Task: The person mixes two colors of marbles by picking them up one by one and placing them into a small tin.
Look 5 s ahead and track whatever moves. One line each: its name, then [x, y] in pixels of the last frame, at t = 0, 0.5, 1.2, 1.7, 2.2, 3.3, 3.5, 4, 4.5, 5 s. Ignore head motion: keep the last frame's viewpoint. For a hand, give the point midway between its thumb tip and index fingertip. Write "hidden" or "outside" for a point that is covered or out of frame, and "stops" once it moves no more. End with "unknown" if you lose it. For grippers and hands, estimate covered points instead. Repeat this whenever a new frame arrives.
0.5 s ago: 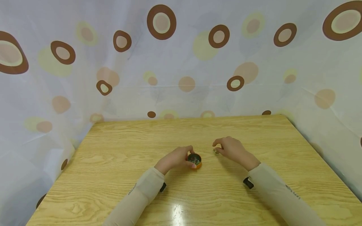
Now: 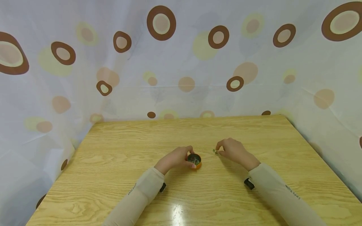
small greenish glass marble: [217, 153] [217, 154] [217, 155] [215, 153] [208, 152] [194, 155] hidden hidden hidden hidden
right hand: [220, 150] [220, 153] [220, 154] [217, 152] [211, 152] [198, 155] [198, 154] [205, 150] [211, 146] [216, 145]

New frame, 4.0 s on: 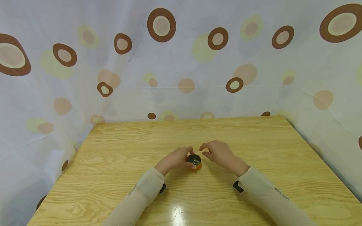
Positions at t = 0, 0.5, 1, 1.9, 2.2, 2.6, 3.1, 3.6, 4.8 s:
small greenish glass marble: [214, 151] [214, 151] [214, 151] [213, 151] [213, 151] [211, 150] [207, 149] [200, 153] [199, 154]
right hand: [205, 151] [211, 146] [216, 146] [215, 149] [215, 149] [214, 148] [210, 149] [204, 153] [203, 154]

